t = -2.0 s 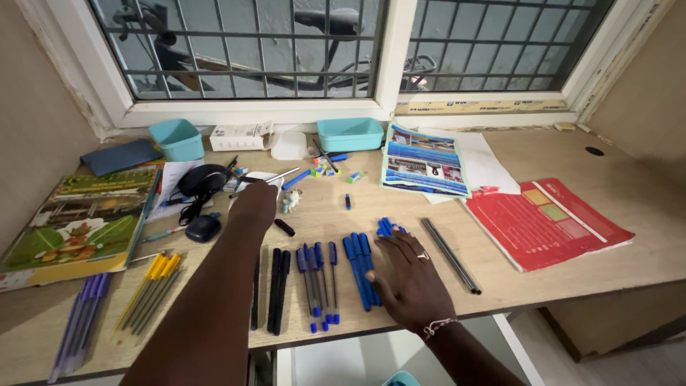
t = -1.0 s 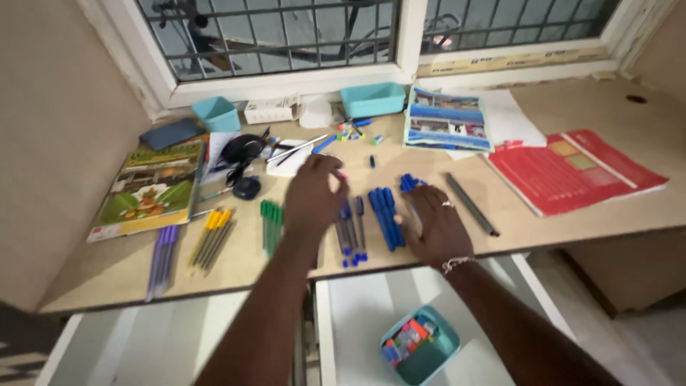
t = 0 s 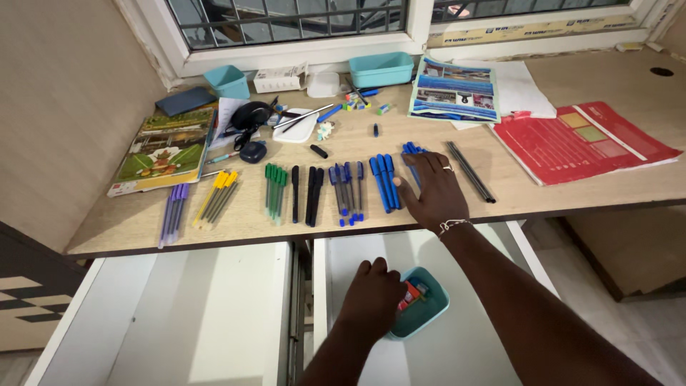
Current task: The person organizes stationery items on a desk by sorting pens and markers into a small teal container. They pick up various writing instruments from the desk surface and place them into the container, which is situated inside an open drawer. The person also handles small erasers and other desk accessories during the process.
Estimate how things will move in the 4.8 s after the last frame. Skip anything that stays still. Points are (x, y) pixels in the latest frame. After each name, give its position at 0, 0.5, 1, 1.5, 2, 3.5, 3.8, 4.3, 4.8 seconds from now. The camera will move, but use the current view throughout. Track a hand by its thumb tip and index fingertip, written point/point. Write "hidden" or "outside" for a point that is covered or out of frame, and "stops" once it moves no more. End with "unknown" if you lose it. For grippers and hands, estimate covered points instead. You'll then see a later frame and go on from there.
blue and white eraser: hidden hidden hidden hidden hidden (275, 122) (274, 122) (278, 123) (295, 109)
left hand: (389, 306)/(391, 300) (398, 305)/(397, 297) (317, 200)/(313, 183) (277, 163)/(256, 146) (290, 167)/(261, 145) (289, 165)/(255, 142) stops
right hand: (397, 182)/(407, 159) (397, 182)/(407, 161) (397, 182)/(406, 161) (395, 178)/(403, 160) (393, 181)/(401, 160) (275, 125)/(277, 113) (275, 128)/(280, 114) (278, 132)/(278, 118) (294, 117)/(295, 108)

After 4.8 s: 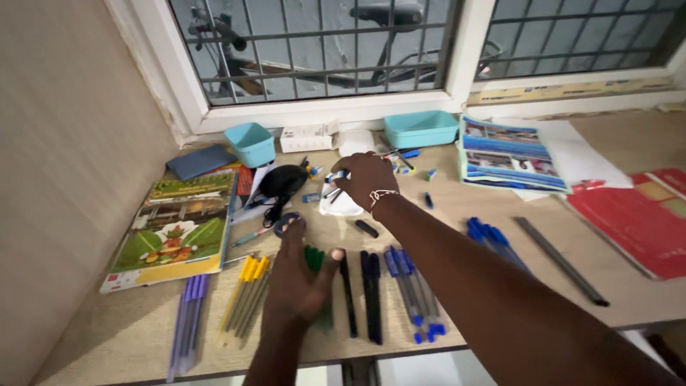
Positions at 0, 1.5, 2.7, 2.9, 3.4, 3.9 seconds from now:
blue and white eraser: (337, 175) (509, 322) outside outside outside outside
left hand: (341, 251)/(300, 220) (362, 322)/(323, 294) outside outside outside outside
right hand: (336, 184)/(336, 174) (522, 351)/(519, 333) outside outside outside outside

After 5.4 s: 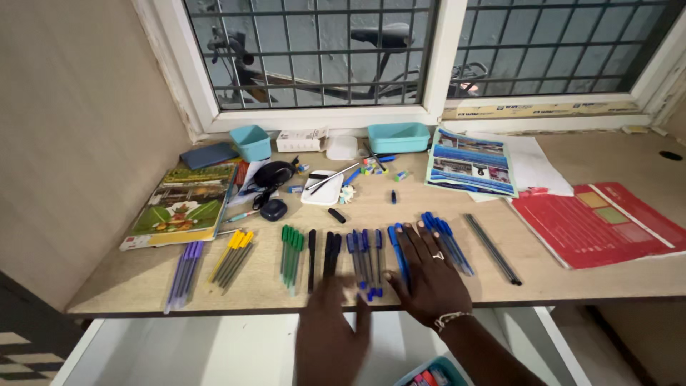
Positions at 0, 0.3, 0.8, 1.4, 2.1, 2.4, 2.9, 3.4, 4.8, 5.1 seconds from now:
small teal container of erasers: (432, 375) (432, 375) (432, 375) (432, 375) (432, 375) (432, 375) (432, 375) (432, 375) outside outside
blue and white eraser: (295, 189) (295, 189) hidden hidden hidden (291, 190) (336, 233) (386, 326) hidden outside
left hand: (361, 302)/(353, 283) (309, 216)/(308, 199) (299, 199)/(301, 193) (292, 202)/(288, 201) (294, 189)/(294, 185) (284, 192)/(287, 186) (329, 244)/(332, 231) (384, 341)/(388, 320) outside (375, 332)/(377, 313)
right hand: (387, 273)/(403, 229) (386, 268)/(401, 228) (388, 269)/(401, 231) (388, 270)/(400, 232) (389, 269)/(402, 235) (390, 269)/(402, 235) (387, 287)/(402, 239) (408, 354)/(407, 323) (455, 378)/(450, 360) (455, 368)/(450, 357)

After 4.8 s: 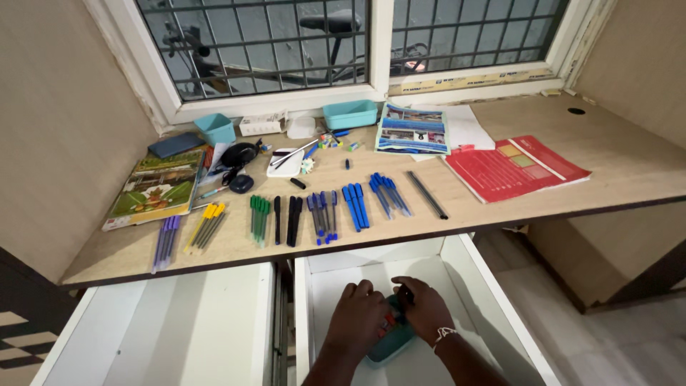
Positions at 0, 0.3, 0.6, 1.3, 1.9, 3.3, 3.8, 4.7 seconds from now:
small teal container of erasers: (391, 332) (385, 328) (384, 322) (388, 307) stops
white eraser with blue sleeve: (265, 148) (265, 148) (265, 148) (265, 148) (265, 148) (281, 148) (334, 182) (392, 275)
left hand: (376, 322)/(381, 318) (329, 259)/(331, 247) (280, 225)/(257, 202) (271, 202)/(248, 181) (275, 199)/(249, 179) (272, 195)/(247, 176) (279, 205)/(256, 182) (267, 228)/(248, 218)
right hand: (399, 294)/(395, 282) (397, 285)/(395, 280) (396, 281)/(395, 279) (380, 255)/(377, 246) (280, 167)/(279, 151) (278, 152)/(279, 135) (327, 192)/(326, 173) (392, 295)/(387, 265)

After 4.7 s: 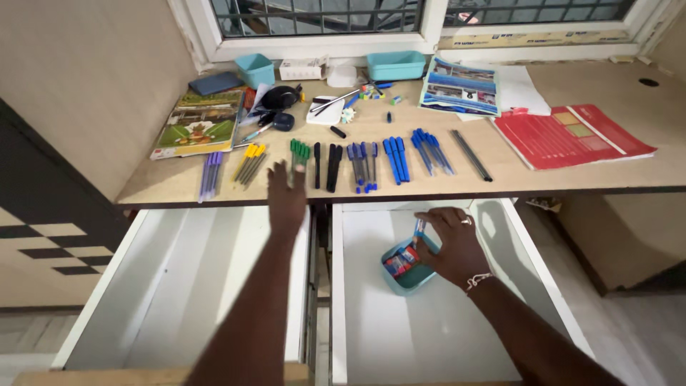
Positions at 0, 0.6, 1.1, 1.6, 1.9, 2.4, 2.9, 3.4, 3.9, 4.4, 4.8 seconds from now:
white eraser with blue sleeve: (419, 228) hidden hidden (409, 264) stops
left hand: (300, 171)/(282, 160) (424, 314)/(393, 254) (409, 306)/(399, 251) (404, 303)/(400, 251) (403, 300)/(400, 253) (403, 249)/(395, 224) (382, 170)/(363, 147) (383, 159)/(358, 137) (376, 155)/(350, 132) (378, 153)/(352, 130) (382, 155)/(357, 132)
right hand: (420, 245)/(419, 217) (424, 275)/(418, 255) (429, 272)/(421, 261) (426, 271)/(424, 267) (428, 274)/(423, 262) (433, 261)/(429, 250) (435, 263)/(433, 253) (420, 151)/(413, 135) (410, 116)/(395, 98) (404, 115)/(399, 107) (405, 110)/(395, 104)

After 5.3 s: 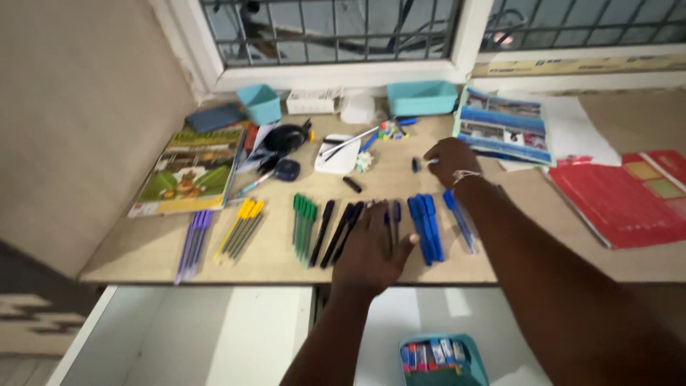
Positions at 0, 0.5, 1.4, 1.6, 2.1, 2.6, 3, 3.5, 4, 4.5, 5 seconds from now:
green and white eraser: (431, 162) (458, 206) hidden hidden hidden (412, 376) (412, 376) hidden hidden hidden hidden
left hand: (416, 238)/(385, 206) (418, 245)/(384, 212) (413, 242)/(379, 210) (412, 243)/(382, 211) (416, 246)/(384, 212) (418, 245)/(383, 209) (413, 247)/(384, 214) (396, 226)/(381, 209) (391, 151)/(390, 135) (391, 157)/(386, 142) (394, 161)/(383, 148)
right hand: (429, 166)/(428, 158) (461, 211)/(455, 192) (416, 385)/(409, 353) (417, 384)/(412, 370) (421, 382)/(415, 373) (465, 278)/(461, 255) (441, 243)/(443, 208) (443, 231)/(455, 204) stops

